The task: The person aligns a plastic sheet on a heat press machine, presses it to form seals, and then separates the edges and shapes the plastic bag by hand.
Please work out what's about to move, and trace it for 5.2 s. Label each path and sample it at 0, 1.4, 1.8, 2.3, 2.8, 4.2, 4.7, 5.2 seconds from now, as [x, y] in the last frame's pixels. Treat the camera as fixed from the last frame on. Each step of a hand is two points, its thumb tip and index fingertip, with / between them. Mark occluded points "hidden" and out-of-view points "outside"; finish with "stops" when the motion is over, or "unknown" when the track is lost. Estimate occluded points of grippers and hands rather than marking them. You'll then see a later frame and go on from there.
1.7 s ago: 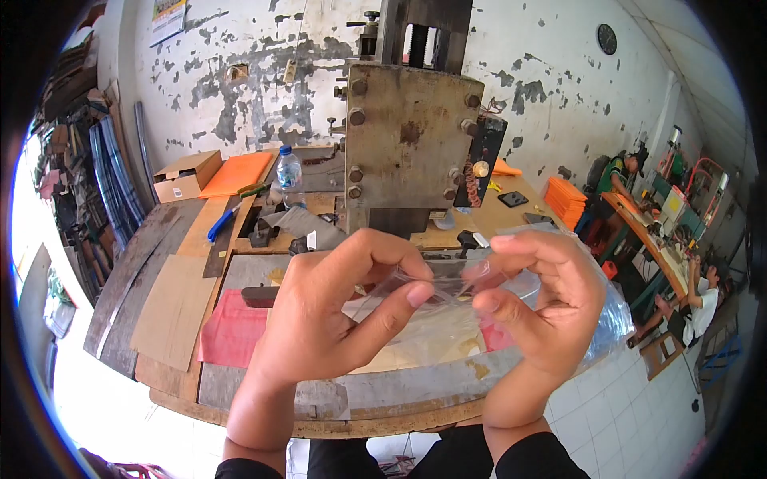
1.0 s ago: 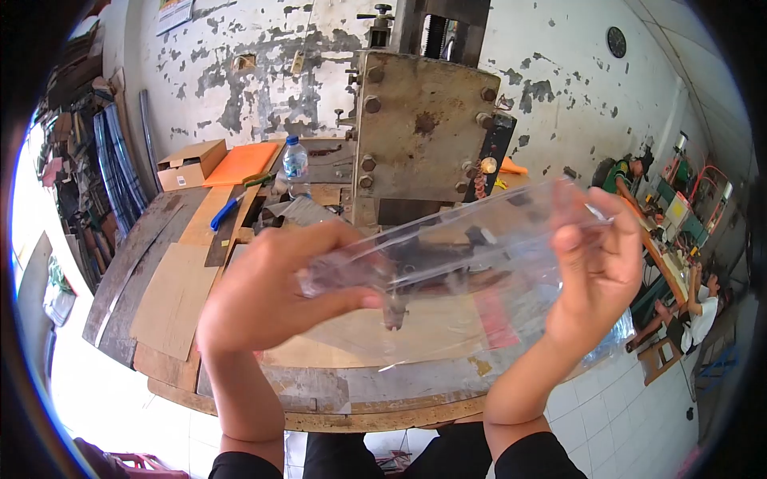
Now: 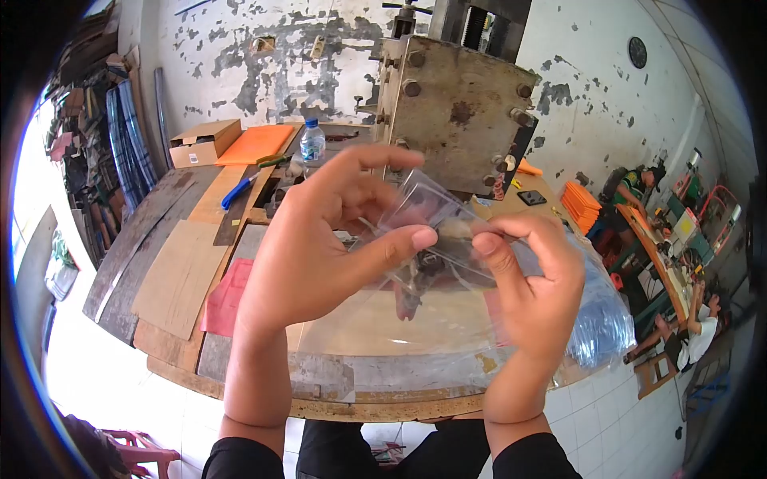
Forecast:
clear plastic bag: [425, 285] [418, 284] [416, 286] [391, 239] [409, 231] [472, 266] [440, 233] [411, 229]
left hand: [425, 236]/[413, 183] [419, 221]/[411, 227] [424, 214]/[415, 216] [269, 124]/[286, 130] [272, 118]/[288, 126] [404, 279]/[390, 223] [304, 157]/[309, 136] [283, 125]/[299, 120]
right hand: [470, 240]/[485, 234] [475, 235]/[494, 235] [462, 249]/[485, 238] [531, 232]/[546, 222] [567, 193]/[569, 170] [546, 224]/[557, 218] [589, 190]/[584, 190] [573, 179]/[564, 182]

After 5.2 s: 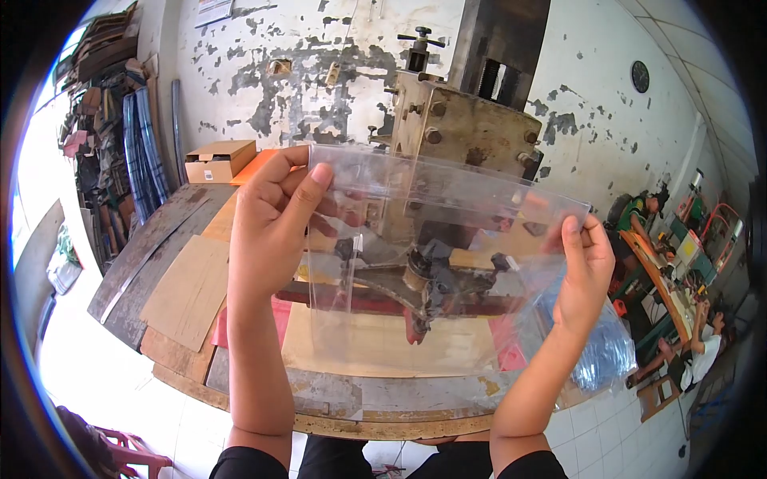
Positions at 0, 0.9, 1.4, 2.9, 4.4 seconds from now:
clear plastic bag: [429, 261] [434, 266] [428, 270] [429, 277] [435, 272]
left hand: [320, 163]/[332, 157] [330, 174]/[334, 161] [363, 193]/[335, 168] [422, 247]/[417, 240] [356, 214]/[363, 203]
right hand: [571, 215]/[564, 218] [578, 215]/[567, 220] [578, 220]/[567, 220] [559, 231]/[553, 229] [567, 229]/[562, 224]

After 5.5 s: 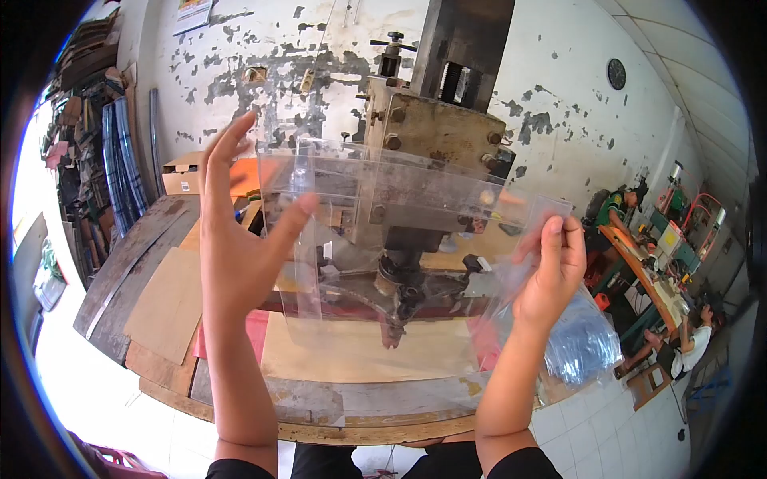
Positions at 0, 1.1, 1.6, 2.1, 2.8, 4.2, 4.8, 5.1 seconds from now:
clear plastic bag: [401, 257] [388, 266] [383, 276] [377, 285] [375, 288] [382, 292] [409, 289] [430, 297]
left hand: [308, 198]/[266, 123] [296, 196]/[290, 183] [334, 209]/[328, 193] [339, 211]/[331, 189] [341, 210]/[331, 192] [350, 221]/[345, 182] [260, 326]/[250, 255] [245, 333]/[231, 278]
right hand: [555, 217]/[540, 214] [535, 213]/[531, 207] [449, 257]/[473, 227] [452, 273]/[455, 235] [459, 277]/[461, 240] [480, 261]/[481, 236] [493, 259]/[489, 238] [485, 263]/[479, 244]

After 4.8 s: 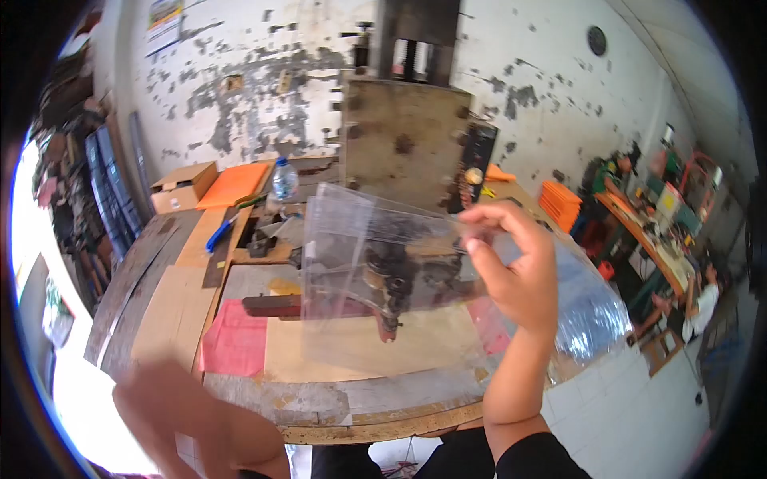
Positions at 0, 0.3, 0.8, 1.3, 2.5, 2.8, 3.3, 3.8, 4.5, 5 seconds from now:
clear plastic bag: [389, 281] [411, 288] [422, 289] [432, 287] [435, 293] [436, 294] [439, 294] [439, 294] [439, 293] [400, 308]
left hand: [238, 335]/[218, 267] [230, 343]/[210, 291] [199, 346]/[180, 298] [114, 359]/[112, 317] [92, 357]/[90, 331] [92, 359]/[89, 335] [86, 351]/[83, 333] [81, 348]/[78, 333] [104, 273]/[85, 255] [270, 267]/[248, 193]
right hand: [476, 241]/[469, 219] [468, 246]/[459, 226] [469, 250]/[467, 234] [469, 252]/[476, 240] stops

